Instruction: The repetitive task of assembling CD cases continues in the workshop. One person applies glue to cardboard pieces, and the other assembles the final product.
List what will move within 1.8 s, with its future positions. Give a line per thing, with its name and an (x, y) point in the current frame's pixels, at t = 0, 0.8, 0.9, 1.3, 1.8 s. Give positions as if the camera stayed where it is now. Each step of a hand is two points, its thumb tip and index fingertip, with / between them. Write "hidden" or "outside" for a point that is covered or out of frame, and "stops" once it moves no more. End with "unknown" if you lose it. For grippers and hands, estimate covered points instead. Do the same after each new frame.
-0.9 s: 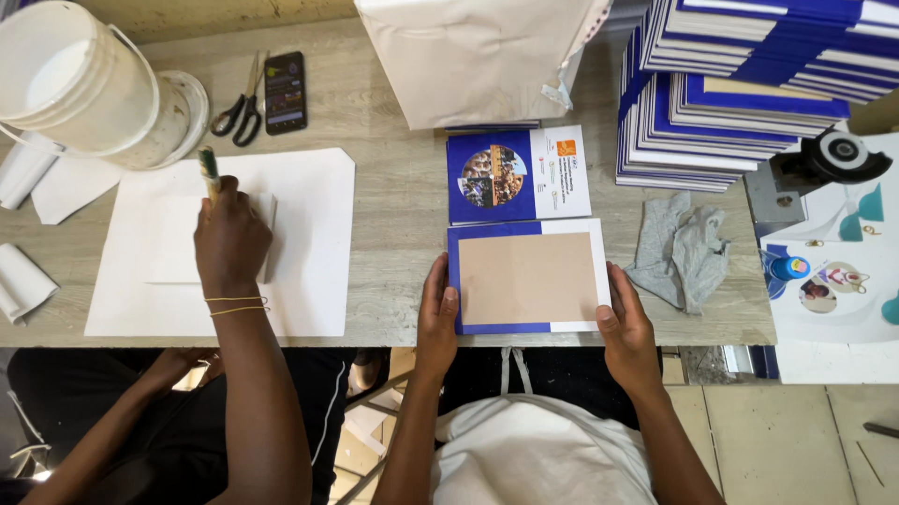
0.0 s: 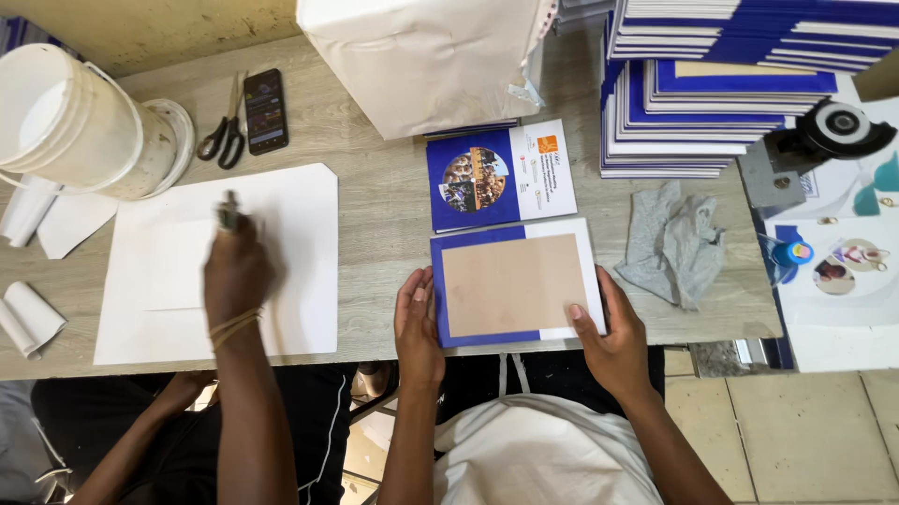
stack of blue and white covers with brown cardboard panels: (515, 282) (531, 351) (530, 353) (526, 290) (510, 275)
left hand: (422, 293)/(422, 270) (460, 367)/(446, 351) (461, 364)/(456, 352) (446, 332)/(428, 287) (455, 321)/(403, 256)
right hand: (574, 307)/(600, 264) (615, 357)/(611, 349) (608, 358)/(603, 342) (589, 317)/(600, 300) (559, 309)/(593, 227)

